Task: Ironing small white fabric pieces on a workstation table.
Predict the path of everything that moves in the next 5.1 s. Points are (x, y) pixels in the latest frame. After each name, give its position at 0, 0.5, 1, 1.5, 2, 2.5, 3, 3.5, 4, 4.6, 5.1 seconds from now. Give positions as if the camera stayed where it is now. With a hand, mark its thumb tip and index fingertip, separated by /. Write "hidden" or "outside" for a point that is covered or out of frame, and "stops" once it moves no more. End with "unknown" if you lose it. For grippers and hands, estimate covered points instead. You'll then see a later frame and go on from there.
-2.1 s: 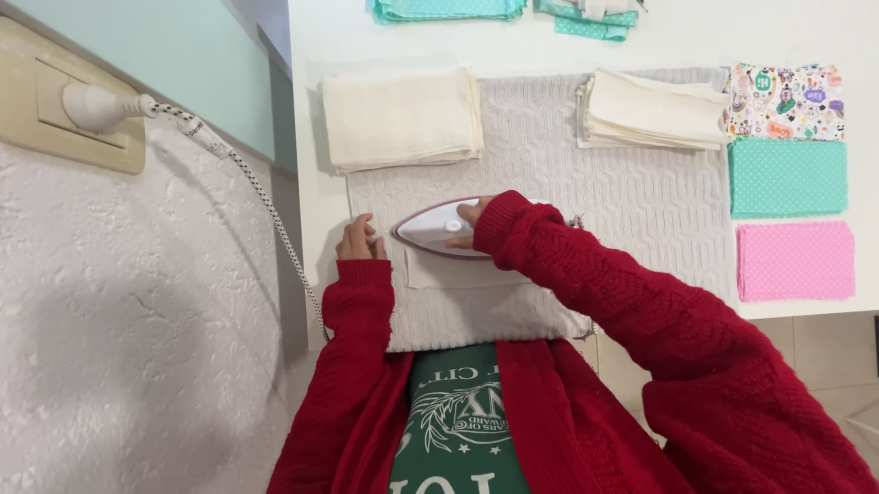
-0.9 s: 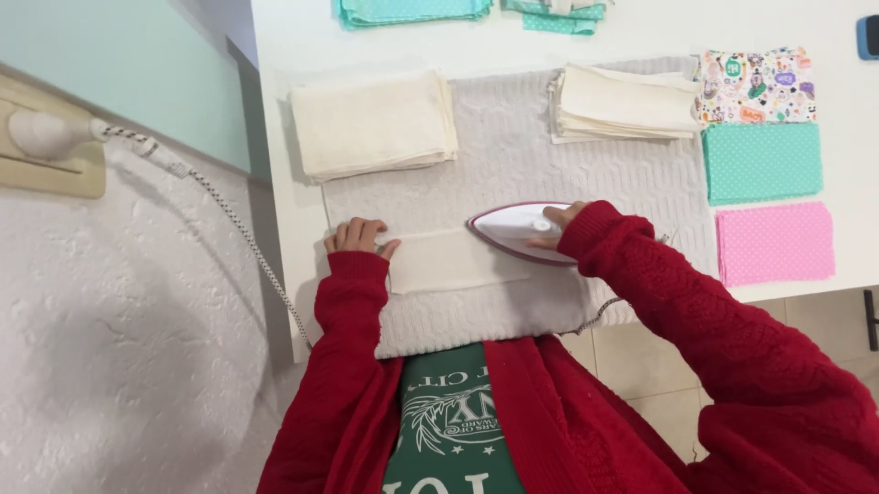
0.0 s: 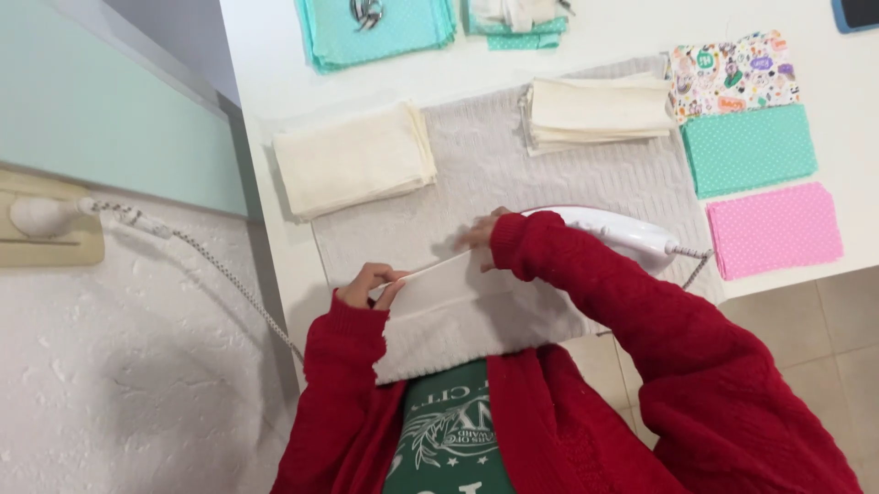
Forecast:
white and purple iron: (604, 233) (604, 233) (604, 233) (604, 233) (604, 233) (604, 233) (604, 233) (604, 233) (573, 246) (506, 289) (473, 283)
small white fabric piece: (439, 280) (563, 116) (586, 113) stops
small white fabric piece: (352, 159) (352, 159) (352, 159) (352, 159) (352, 159) (352, 159) (353, 127) (464, 153) (436, 274) (398, 310) (398, 310)
left hand: (405, 278)/(397, 278) (489, 105)/(493, 75) (478, 128)/(482, 114) (417, 172)/(407, 159) (398, 170)/(402, 162) (403, 173)/(404, 163) (355, 139)/(353, 140) (412, 190)/(419, 167) (389, 313)/(382, 292) (374, 297)/(373, 264) (380, 302)/(366, 261)
right hand: (485, 265)/(464, 243) (635, 102)/(642, 91) (670, 87)/(688, 59) (646, 201)/(662, 175) (644, 226)/(658, 209) (647, 227)/(660, 214) (576, 243)/(570, 238) (530, 267)/(522, 259) (591, 250)/(597, 223) (501, 284)/(522, 275) (465, 278)/(491, 274)

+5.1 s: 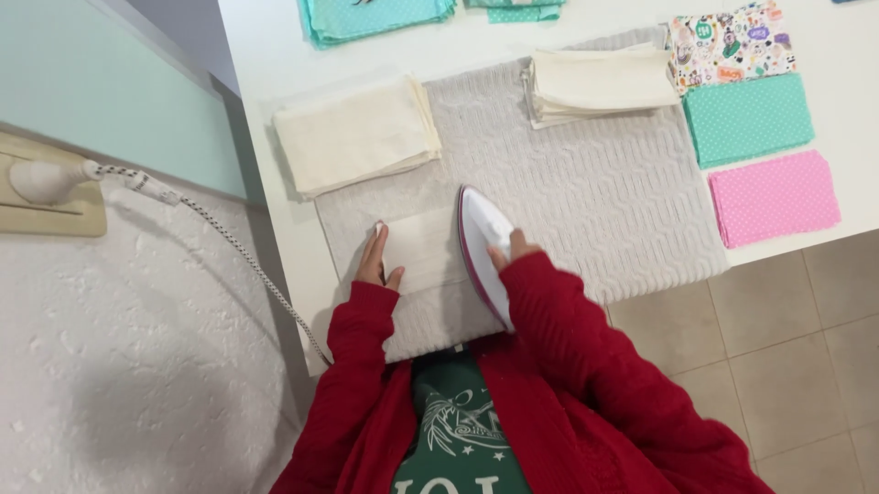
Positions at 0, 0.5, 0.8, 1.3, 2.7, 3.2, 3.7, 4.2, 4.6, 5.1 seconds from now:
white and purple iron: (490, 252) (442, 260) (430, 257) (422, 264) (612, 197) (625, 196) stops
small white fabric piece: (433, 251) (433, 251) (433, 251) (433, 251) (457, 228) (497, 237) (480, 230) (481, 198) (497, 191) (493, 162)
left hand: (400, 269)/(386, 228) (392, 275)/(380, 234) (376, 281)/(364, 251) (368, 278)/(359, 255) (386, 234)/(379, 230) (416, 264)/(411, 263) (406, 245)/(403, 239) (407, 228)/(405, 224) (450, 223)/(453, 210) (506, 218)/(511, 207)
right hand: (484, 246)/(508, 243) (433, 259)/(455, 253) (420, 259)/(443, 252) (414, 265)/(435, 258) (602, 186)/(632, 157) (503, 233)/(501, 230) (512, 221)/(512, 214) (517, 201)/(517, 195) (519, 202)/(520, 195) (519, 203)/(519, 203)

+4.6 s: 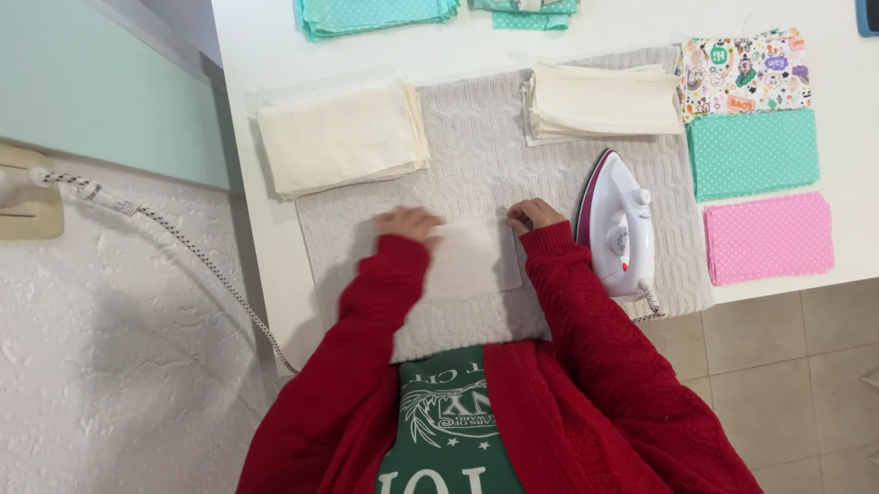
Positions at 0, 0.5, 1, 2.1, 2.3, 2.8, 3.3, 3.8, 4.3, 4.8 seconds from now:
white and purple iron: (617, 226) (617, 226) (617, 205) (590, 224) (584, 221) (563, 211) (538, 208) (517, 206) (493, 206) (466, 208)
small white fabric piece: (460, 261) (447, 243) (462, 232) (462, 232) (462, 232) (471, 247) (457, 251) (451, 258) (447, 259) (445, 263)
left hand: (436, 237)/(440, 224) (493, 236)/(499, 226) (500, 235)/(507, 225) (505, 236)/(510, 223) (492, 231)/(494, 226) (472, 226)/(469, 228) (441, 226)/(439, 231) (398, 229)/(399, 233) (388, 229)/(396, 232) (377, 234)/(382, 233)
right hand: (510, 217)/(512, 211) (509, 220)/(509, 220) (589, 202)/(592, 191) (590, 241)/(606, 219) (589, 239)/(604, 217) (567, 230)/(581, 207) (544, 227)/(558, 203) (521, 224)/(536, 200) (497, 225)/(512, 198) (467, 227)/(483, 201)

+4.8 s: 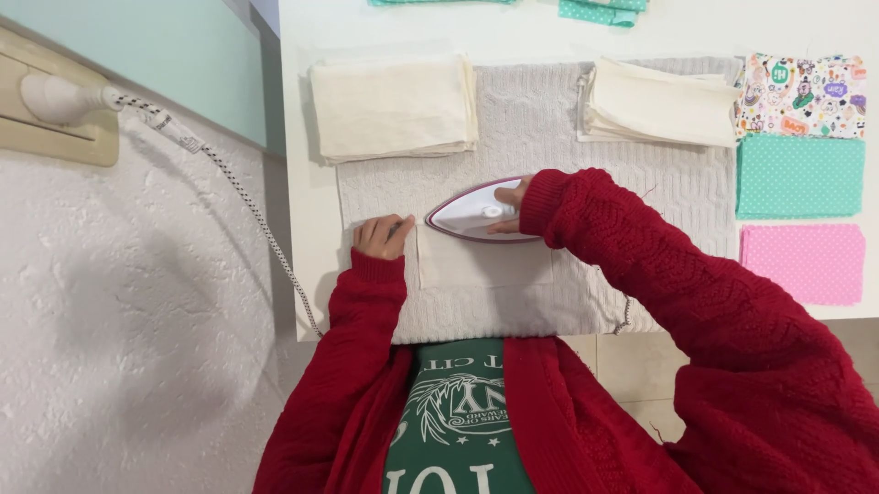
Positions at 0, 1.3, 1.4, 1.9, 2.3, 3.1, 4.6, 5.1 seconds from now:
white and purple iron: (496, 210) (443, 218) (443, 217) (443, 217) (444, 218) (441, 217) stops
left hand: (405, 223)/(411, 222) (365, 235)/(372, 229) (364, 235)/(372, 229) (365, 234)/(372, 229) (364, 233)/(372, 229) (363, 234)/(370, 227) (402, 263)/(367, 232) (403, 263)/(368, 232)
right hand: (495, 229)/(513, 205) (434, 228)/(459, 208) stops

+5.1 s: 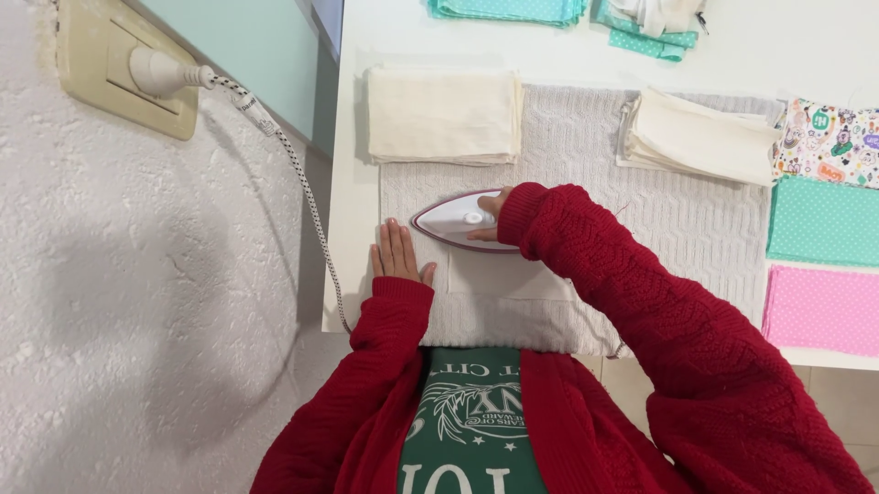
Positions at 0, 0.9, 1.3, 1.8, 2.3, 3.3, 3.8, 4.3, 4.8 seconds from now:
white and purple iron: (479, 221) (487, 225) (542, 231) (600, 247) (628, 253) (661, 259) stops
small white fabric piece: (501, 273) (501, 273) (501, 273) (501, 273) (501, 273) (541, 276) (561, 248) (494, 270) (503, 263)
left hand: (433, 262)/(404, 228) (432, 262)/(405, 226) (471, 258)/(460, 220) (472, 257)/(460, 221) (473, 258)/(461, 220) (568, 252)/(561, 241) (513, 256)/(504, 227) (439, 270)/(432, 257) (441, 231)/(440, 228)
right hand: (472, 235)/(490, 215) (478, 234)/(503, 216) (530, 237)/(551, 217) (591, 245)/(615, 233) (620, 244)/(644, 242) (555, 287)/(581, 260) (559, 232)/(569, 225) (519, 254)/(519, 232) (546, 243)/(548, 235)

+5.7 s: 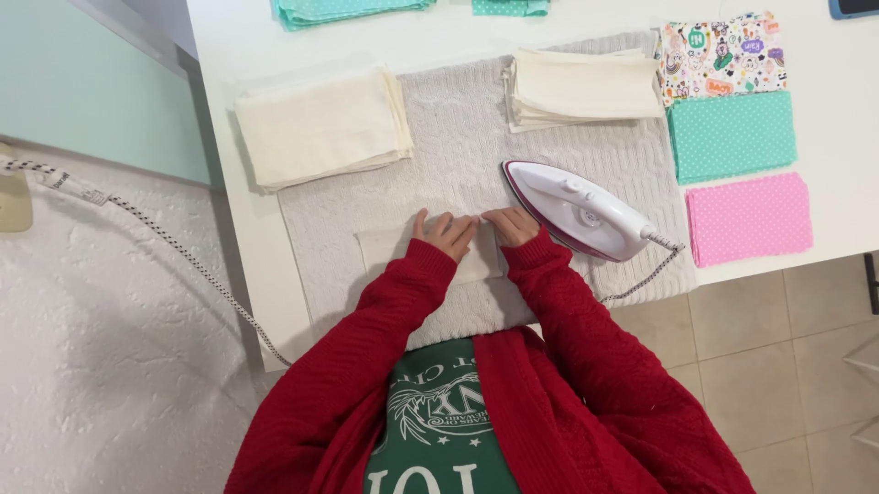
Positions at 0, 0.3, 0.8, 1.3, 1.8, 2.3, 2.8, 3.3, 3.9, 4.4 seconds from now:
white and purple iron: (578, 210) (578, 210) (574, 202) (559, 218) (528, 213) (506, 214) (475, 214) (430, 218) (395, 226) (394, 224)
small white fabric piece: (407, 250) (408, 249) (409, 255) (409, 255) (409, 255) (421, 264) (426, 263) (431, 270) stops
left hand: (465, 242)/(473, 223) (469, 246)/(473, 224) (471, 243)/(479, 218) (471, 243)/(479, 218) (388, 239)/(397, 227) (372, 236)/(373, 235) (365, 229)/(371, 232) (336, 245)/(343, 238) (321, 256)/(327, 237) (304, 256)/(269, 237)
right hand: (489, 210)/(483, 216) (491, 214)/(486, 216) (562, 197)/(590, 189) (555, 234)/(580, 215) (527, 229)/(550, 207) (507, 229)/(527, 207) (473, 229)/(496, 205) (426, 234)/(452, 208) (389, 244)/(416, 217) (387, 242)/(414, 214)

